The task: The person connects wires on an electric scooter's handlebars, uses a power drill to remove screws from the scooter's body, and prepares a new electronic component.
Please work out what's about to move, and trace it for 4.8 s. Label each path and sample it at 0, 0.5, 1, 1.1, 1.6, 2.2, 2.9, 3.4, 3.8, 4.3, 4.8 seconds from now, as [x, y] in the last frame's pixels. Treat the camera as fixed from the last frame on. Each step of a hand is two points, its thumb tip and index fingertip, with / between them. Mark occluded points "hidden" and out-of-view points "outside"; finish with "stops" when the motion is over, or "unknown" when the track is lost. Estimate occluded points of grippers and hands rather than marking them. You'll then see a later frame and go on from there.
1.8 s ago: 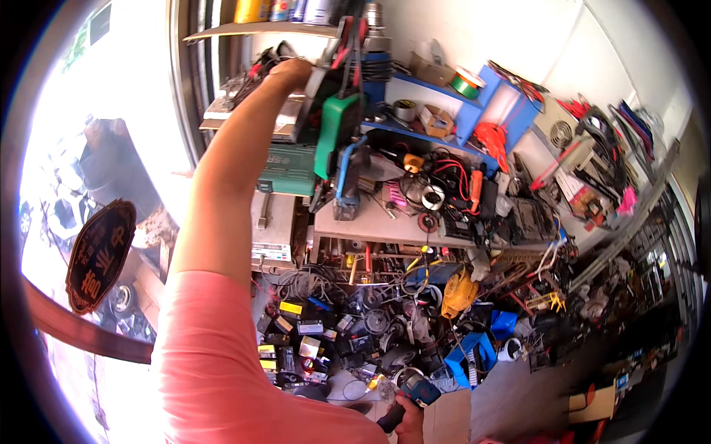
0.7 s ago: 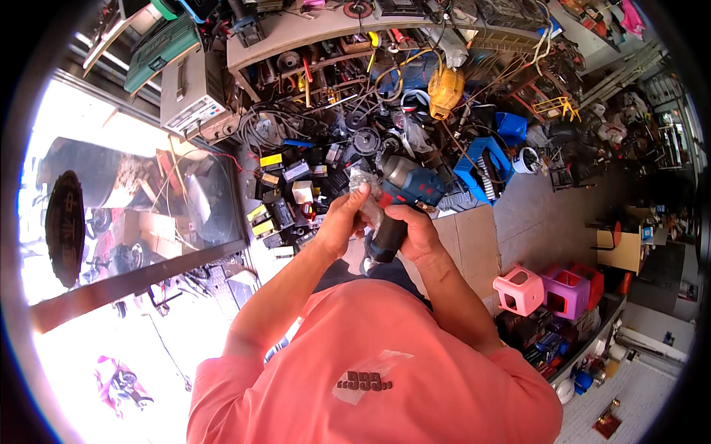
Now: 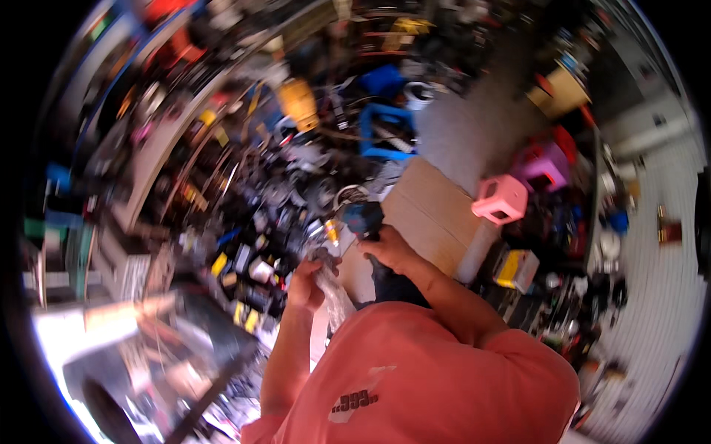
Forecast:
blue and black cordless drill: [363, 222] [483, 201] [531, 92] [534, 86] [537, 48] [524, 21] [526, 3] [527, 4] [535, 6] [545, 11] [550, 9]
small clear plastic bag of parts: [331, 292] [432, 177] [526, 114] [532, 104] [538, 58] [533, 28] [531, 11] [535, 10] [539, 8] [548, 12] [552, 11]
left hand: [315, 262]/[325, 251] [429, 141]/[439, 155] [529, 102]/[533, 114] [534, 90]/[539, 103] [534, 43]/[540, 53] [526, 19]/[529, 25] [528, 3]/[529, 7] [530, 6]/[531, 9] [535, 5]/[537, 8] [545, 10]/[546, 12] [550, 8]/[551, 10]
right hand: [360, 245]/[361, 245] [481, 210]/[477, 211] [541, 110]/[544, 99] [542, 99]/[544, 89] [542, 67]/[540, 69] [538, 30]/[538, 31] [533, 15]/[533, 16] [541, 11]/[541, 12] [544, 8]/[544, 8] [551, 12]/[552, 13] [552, 10]/[551, 11]

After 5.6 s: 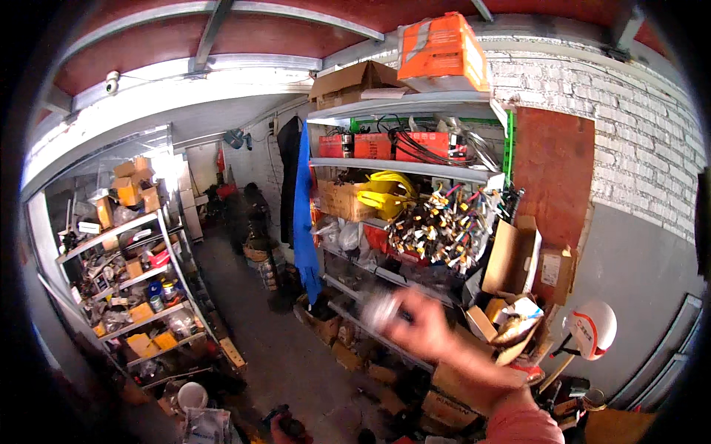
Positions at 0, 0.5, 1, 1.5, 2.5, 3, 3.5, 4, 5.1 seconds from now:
blue and black cordless drill: [282, 421] [298, 408] [310, 398] [318, 391] hidden hidden hidden hidden hidden
small clear plastic bag of parts: [380, 310] [437, 4] hidden hidden hidden hidden hidden hidden hidden
left hand: [282, 413]/[283, 427] [292, 331]/[294, 339] [290, 360]/[289, 365] [310, 399]/[306, 397] unknown
right hand: [383, 331]/[387, 311] [436, 6]/outside [431, 181]/[439, 167] outside unknown

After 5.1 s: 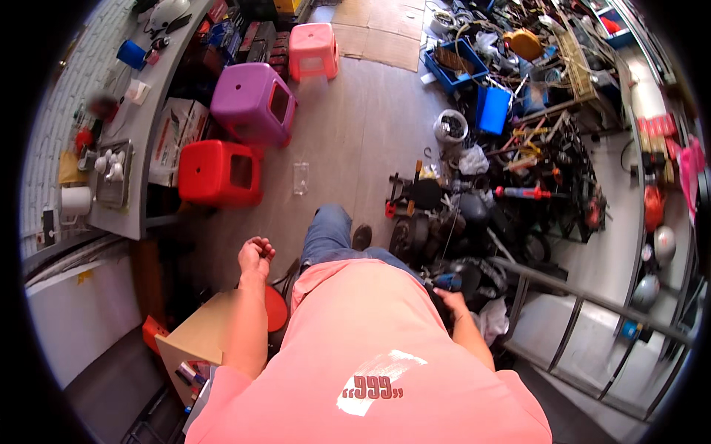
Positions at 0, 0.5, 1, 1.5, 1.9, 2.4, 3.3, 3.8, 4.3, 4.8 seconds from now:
blue and black cordless drill: [444, 283] [477, 141] [504, 61] outside outside outside outside outside outside outside
left hand: [260, 249]/[259, 236] [289, 90]/[289, 83] [352, 10]/[349, 6] outside outside outside outside outside outside outside
right hand: [434, 289]/[437, 295] [469, 144]/[478, 149] [495, 63]/[501, 69] outside outside outside [517, 5]/[512, 8] [527, 20]/[524, 19] [527, 20]/[525, 24] [531, 11]/[527, 9]

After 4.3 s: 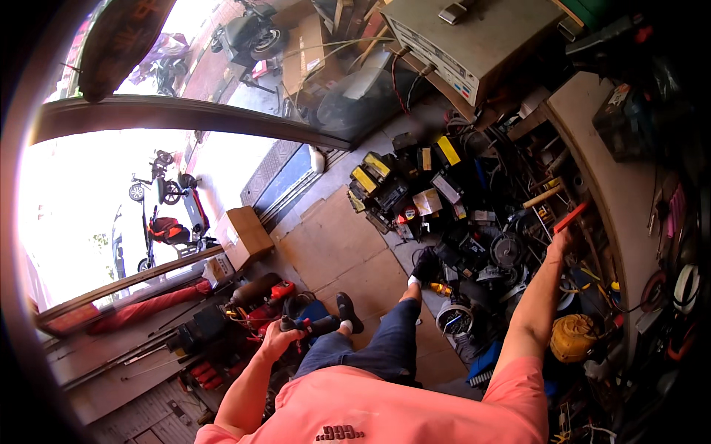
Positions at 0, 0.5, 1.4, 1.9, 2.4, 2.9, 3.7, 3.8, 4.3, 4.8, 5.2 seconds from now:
blue and black cordless drill: [300, 327] [314, 324] [325, 325] [330, 325] [330, 323] [293, 307] [289, 352] [315, 365] [425, 341] [443, 393] [462, 402]
claw hammer with reddish-brown handle: hidden hidden [563, 255] [566, 247] [554, 256] [438, 282] [262, 246] [252, 244] [219, 234] [286, 351] [329, 400]
left hand: [300, 335]/[300, 331] [299, 318]/[309, 314] [308, 314]/[325, 311] [315, 313]/[331, 311] [318, 310]/[334, 308] [275, 297]/[290, 291] [283, 359]/[289, 352] [311, 373]/[315, 366] [442, 352]/[435, 347] [452, 397]/[449, 394] [477, 408]/[474, 404]
right hand: [571, 215]/[570, 217] [579, 228]/[570, 231] [558, 276]/[549, 279] [567, 273]/[558, 274] [535, 274]/[529, 282] [422, 353]/[424, 345] [330, 205]/[333, 200] [308, 189]/[309, 182] [219, 252]/[217, 248] [302, 360]/[299, 357] [340, 400]/[333, 403]

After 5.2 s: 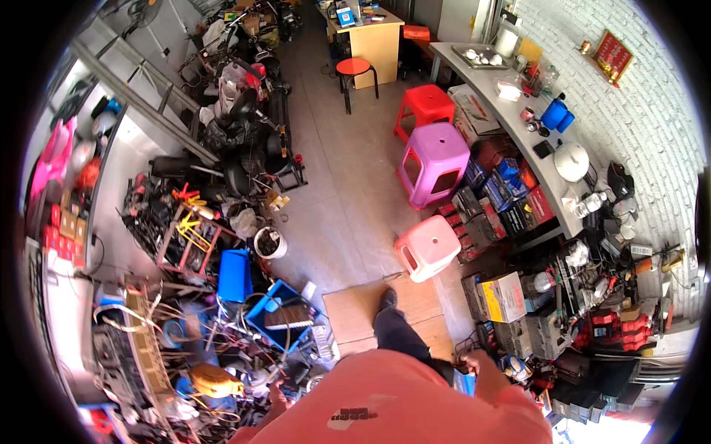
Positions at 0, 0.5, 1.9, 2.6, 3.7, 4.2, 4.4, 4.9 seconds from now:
blue and black cordless drill: [289, 386] hidden [326, 60] [333, 66] [329, 51] [326, 47] [329, 43] [343, 51]
claw hammer with reddish-brown handle: [467, 367] [433, 200] [425, 51] [425, 37] [425, 44] [397, 56] [381, 61] [320, 92]
left hand: [273, 376]/[278, 375] [265, 267]/[271, 267] [324, 56]/[325, 59] [334, 64]/[333, 66] [329, 48]/[328, 51] [330, 44]/[327, 47] [335, 41]/[332, 44] [351, 50]/[348, 54]
right hand: [456, 355]/[464, 360] [422, 190]/[425, 192] [424, 46]/[425, 48] [422, 33]/[423, 34] [421, 42]/[423, 44] [401, 53]/[402, 55] [387, 59]/[388, 62] [334, 93]/[332, 97]

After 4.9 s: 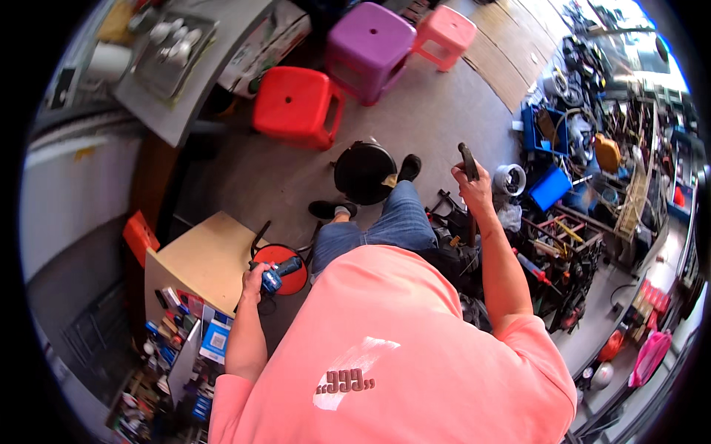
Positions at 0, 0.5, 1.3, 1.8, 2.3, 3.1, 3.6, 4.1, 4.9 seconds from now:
blue and black cordless drill: [276, 276] [349, 208] [455, 39] [498, 4] outside outside outside outside outside
claw hammer with reddish-brown handle: [471, 189] [536, 192] [575, 183] [582, 145] [596, 93] [601, 51] [609, 23] [601, 14] [607, 15]
left hand: [267, 265]/[271, 265] [346, 188]/[342, 194] [463, 33]/[455, 37] [503, 1]/[498, 3] outside outside outside outside outside
right hand: [455, 170]/[457, 170] [532, 172]/[532, 174] [581, 170]/[578, 174] [584, 134]/[581, 137] [592, 85]/[593, 90] [598, 46]/[599, 51] [605, 18]/[606, 21] [598, 10]/[599, 13] [604, 11]/[604, 13]

